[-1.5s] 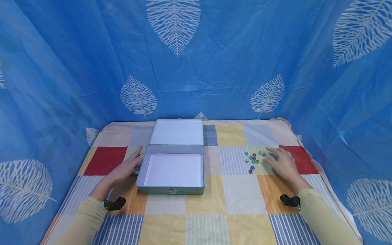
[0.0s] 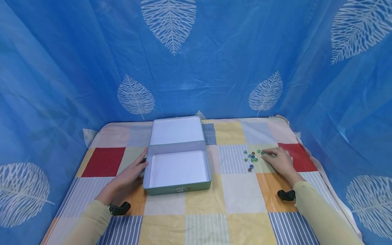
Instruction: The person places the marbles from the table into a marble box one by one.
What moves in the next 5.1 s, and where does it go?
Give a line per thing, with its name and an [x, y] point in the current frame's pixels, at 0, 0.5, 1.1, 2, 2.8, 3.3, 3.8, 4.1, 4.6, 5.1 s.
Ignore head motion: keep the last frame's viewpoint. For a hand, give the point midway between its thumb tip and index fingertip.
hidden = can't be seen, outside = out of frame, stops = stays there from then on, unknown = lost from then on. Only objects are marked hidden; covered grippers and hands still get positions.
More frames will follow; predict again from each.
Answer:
blue-green glass marble: [263, 153] [263, 153] [262, 153] [262, 153] [262, 153] [262, 153] [262, 153] [262, 153] [249, 144] [211, 148]
right hand: [265, 155] [265, 155] [265, 155] [265, 154] [265, 155] [265, 155] [265, 155] [265, 155] [251, 146] [213, 149]

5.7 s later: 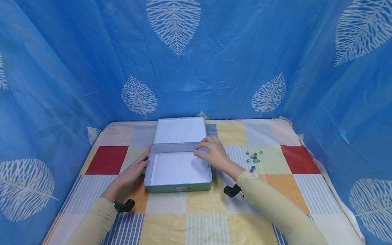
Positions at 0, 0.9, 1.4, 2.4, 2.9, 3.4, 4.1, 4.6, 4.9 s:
blue-green glass marble: [195, 151] [188, 159] stops
right hand: [196, 153] [206, 147] [241, 145] [265, 157] [264, 153] stops

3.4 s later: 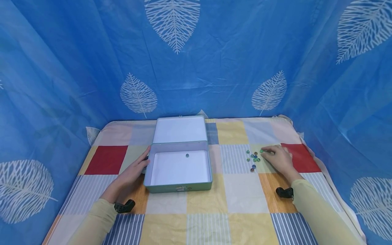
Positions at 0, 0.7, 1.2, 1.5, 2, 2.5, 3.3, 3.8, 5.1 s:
green glass marble: [262, 150] [261, 151] [261, 150] [261, 150] [261, 150] [261, 151] [261, 151] [261, 152] [228, 145]
right hand: [264, 152] [264, 152] [264, 152] [264, 152] [264, 152] [264, 152] [264, 152] [264, 152] [229, 145]

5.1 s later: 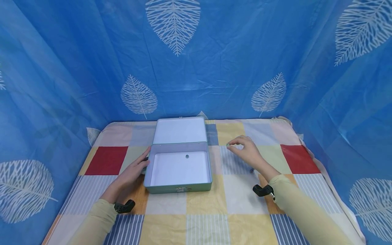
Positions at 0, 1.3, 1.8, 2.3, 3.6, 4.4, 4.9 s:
green glass marble: [228, 145] [176, 154] stops
right hand: [229, 146] [219, 146] [255, 142] [261, 152] [260, 161] stops

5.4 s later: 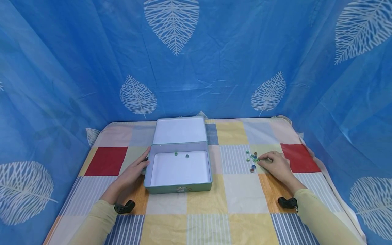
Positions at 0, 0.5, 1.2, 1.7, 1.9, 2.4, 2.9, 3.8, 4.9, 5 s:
teal glass marble: [258, 160] [259, 154] [223, 148] [200, 153] [196, 156] [192, 160] [190, 161] [181, 158] stops
right hand: [261, 161] [262, 155] [225, 149] [201, 155] [197, 157] [192, 160] [190, 161] [190, 160] [249, 143] [252, 144]

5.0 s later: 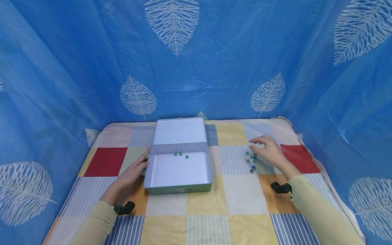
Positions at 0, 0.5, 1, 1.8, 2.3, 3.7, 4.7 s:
brown glass marble: [255, 154] [255, 154] [255, 154] [255, 154] [255, 154] [255, 154] [233, 140]
right hand: [251, 145] [257, 153] [258, 155] [257, 155] [257, 155] [258, 156] [235, 142]

